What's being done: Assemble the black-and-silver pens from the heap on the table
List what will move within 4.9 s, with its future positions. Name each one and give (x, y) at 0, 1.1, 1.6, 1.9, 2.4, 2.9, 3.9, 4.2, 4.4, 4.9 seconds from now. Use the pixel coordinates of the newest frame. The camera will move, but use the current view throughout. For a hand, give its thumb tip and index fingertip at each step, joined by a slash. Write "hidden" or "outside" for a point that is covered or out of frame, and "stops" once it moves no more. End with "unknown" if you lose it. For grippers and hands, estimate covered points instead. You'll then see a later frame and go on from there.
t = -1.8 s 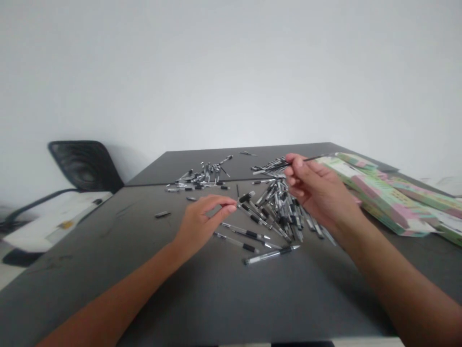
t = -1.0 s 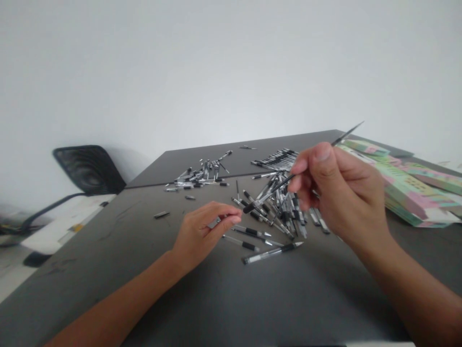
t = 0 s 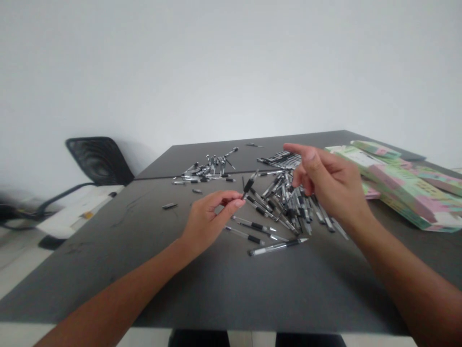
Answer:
clear pen barrel with black grip: (241, 200) (144, 163) (136, 163) (130, 163) (122, 163) (109, 159) (107, 160) (108, 159) (114, 157) (185, 170)
thin black ink refill: (248, 186) (135, 141) (127, 142) (121, 142) (113, 143) (99, 141) (95, 141) (97, 141) (105, 141) (156, 157)
left hand: (240, 200)/(240, 197) (143, 153)/(149, 167) unknown
right hand: (300, 150)/(281, 148) (259, 198)/(263, 195) (262, 197)/(267, 194) (269, 195)/(272, 190) (187, 183)/(186, 179) (177, 179)/(178, 173) unknown

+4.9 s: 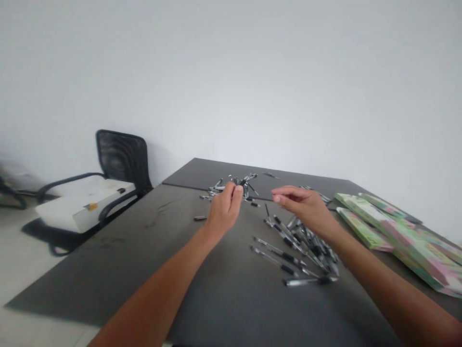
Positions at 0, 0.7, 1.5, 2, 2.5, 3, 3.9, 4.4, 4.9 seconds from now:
clear pen barrel with black grip: (237, 192) (273, 222) (275, 223) (275, 224) (276, 222) (281, 226) (291, 229) stops
thin black ink refill: (219, 175) (289, 214) (292, 217) hidden hidden hidden hidden hidden hidden
silver pen tip cone: (274, 196) (306, 210) (308, 214) (302, 218) (299, 215) stops
left hand: (239, 187)/(238, 198) (275, 222)/(270, 232) (278, 226)/(272, 232) (279, 226)/(272, 232) (284, 225)/(274, 229) (286, 228)/(280, 235) (292, 231)/(288, 244) (294, 233)/(290, 246) (295, 231)/(294, 241)
right hand: (272, 198)/(270, 195) (308, 209)/(306, 208) (307, 212)/(311, 214) (304, 218)/(304, 217) (300, 214)/(293, 206) (295, 217)/(293, 214) (295, 214)/(282, 217) (301, 217)/(293, 215) (292, 219)/(288, 218)

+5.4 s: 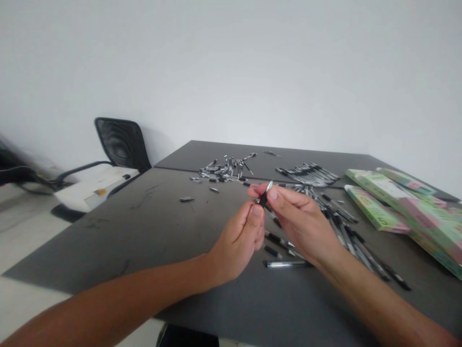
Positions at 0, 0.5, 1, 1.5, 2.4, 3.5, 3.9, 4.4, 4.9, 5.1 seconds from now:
clear pen barrel with black grip: (261, 204) (262, 204) (263, 203) (261, 202) (262, 208) (240, 183) (237, 182) (240, 186) (247, 191) (249, 194)
silver pen tip cone: (269, 186) (270, 186) (271, 187) (269, 185) (271, 191) (244, 169) (240, 168) (244, 171) (252, 177) (255, 179)
left hand: (261, 206)/(259, 227) (262, 205)/(258, 227) (262, 205)/(258, 225) (261, 202)/(257, 222) (264, 206)/(265, 218) (243, 182)/(245, 189) (243, 182)/(241, 192) (246, 185)/(244, 197) (251, 191)/(249, 203) (254, 194)/(252, 206)
right hand: (269, 192)/(257, 188) (273, 191)/(258, 185) (270, 190)/(259, 185) (272, 187)/(260, 179) (310, 238)/(308, 236) (295, 235)/(292, 233) (290, 224)/(286, 220) (310, 225)/(306, 221) (318, 228)/(313, 223) (299, 217)/(301, 215)

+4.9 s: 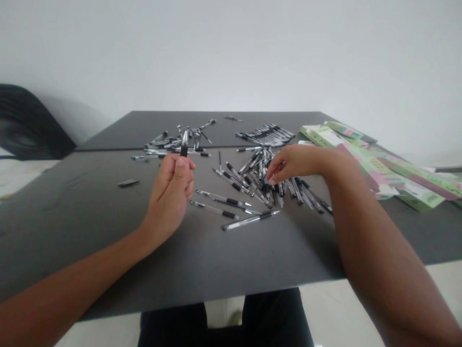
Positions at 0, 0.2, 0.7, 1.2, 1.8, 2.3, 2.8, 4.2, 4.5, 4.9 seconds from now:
clear pen barrel with black grip: (183, 156) (188, 159) (195, 162) (198, 165) (205, 168) (210, 174) (211, 176) (220, 184) (218, 179) (216, 177)
silver pen tip cone: (186, 137) (191, 140) (200, 145) (206, 147) (214, 152) (220, 159) (221, 161) hidden hidden hidden
clear pen cap with black clip: hidden hidden hidden hidden hidden (274, 180) (271, 157) (240, 162) (234, 164) (229, 165)
left hand: (187, 155)/(192, 171) (192, 158)/(196, 173) (195, 163)/(200, 176) (199, 165)/(204, 179) (206, 170)/(209, 184) (212, 176)/(213, 188) (212, 178)/(215, 193) (220, 184)/(227, 195) (219, 180)/(226, 190) (218, 179)/(222, 186)
right hand: (272, 183)/(269, 180) (256, 177)/(259, 175) (258, 186)/(261, 182) (261, 190)/(260, 183) (267, 179)/(272, 182) (278, 180)/(281, 180) (272, 157)/(268, 164) (243, 167)/(235, 160) (238, 164)/(230, 159) (235, 166)/(231, 165)

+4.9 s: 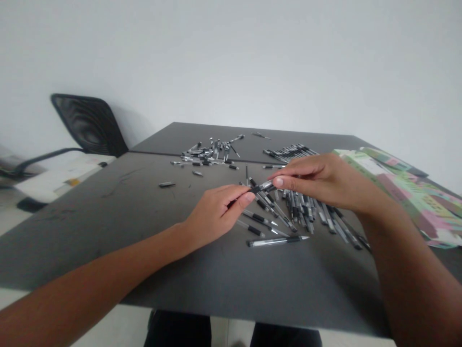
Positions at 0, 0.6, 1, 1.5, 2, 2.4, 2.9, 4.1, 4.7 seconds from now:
clear pen barrel with black grip: (249, 192) (247, 192) (243, 184) (271, 160) (289, 146) (270, 154) (270, 155) (277, 156) hidden
clear pen cap with black clip: (267, 184) (262, 185) (260, 171) (293, 132) (279, 138) (259, 154) (261, 152) hidden hidden
left hand: (252, 195)/(253, 202) (249, 196)/(248, 198) (244, 187)/(246, 195) (240, 180)/(252, 188) (239, 184)/(250, 182) (241, 186)/(251, 186) (246, 191)/(255, 197) (247, 196)/(250, 195) (196, 146)/(198, 151)
right hand: (275, 186)/(267, 184) (267, 189)/(259, 187) (256, 182)/(247, 169) (283, 144)/(268, 152) (281, 144)/(284, 153) (263, 155)/(266, 152) (265, 157)/(268, 152) (275, 158)/(278, 153) (306, 132)/(314, 122)

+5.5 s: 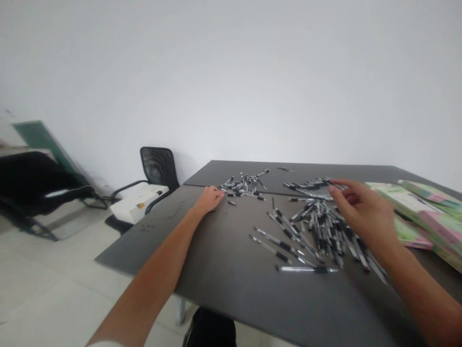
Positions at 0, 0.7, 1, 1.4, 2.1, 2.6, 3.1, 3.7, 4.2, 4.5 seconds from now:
clear pen barrel with black grip: hidden hidden (221, 194) (226, 183) (234, 184) (269, 211) (281, 235) (280, 236) (280, 234) (278, 227)
thin black ink refill: (273, 204) (273, 204) (273, 204) (273, 204) (275, 204) (314, 178) (341, 194) (338, 196) (309, 205) (284, 219)
left hand: (224, 198)/(223, 191) (225, 198)/(224, 192) (226, 197)/(225, 190) (230, 188)/(230, 187) (236, 185)/(238, 186) (266, 215)/(269, 215) (276, 236)/(279, 239) (276, 238)/(279, 238) (275, 236)/(277, 237) (274, 232)/(275, 231)
right hand: (331, 190)/(331, 183) (315, 198)/(313, 195) (296, 222)/(296, 223) (273, 201)/(278, 203) (271, 195)/(275, 193) (314, 176)/(314, 185) (330, 194)/(328, 205) (327, 196)/(328, 208) (302, 208)/(306, 214) (326, 191)/(322, 185)

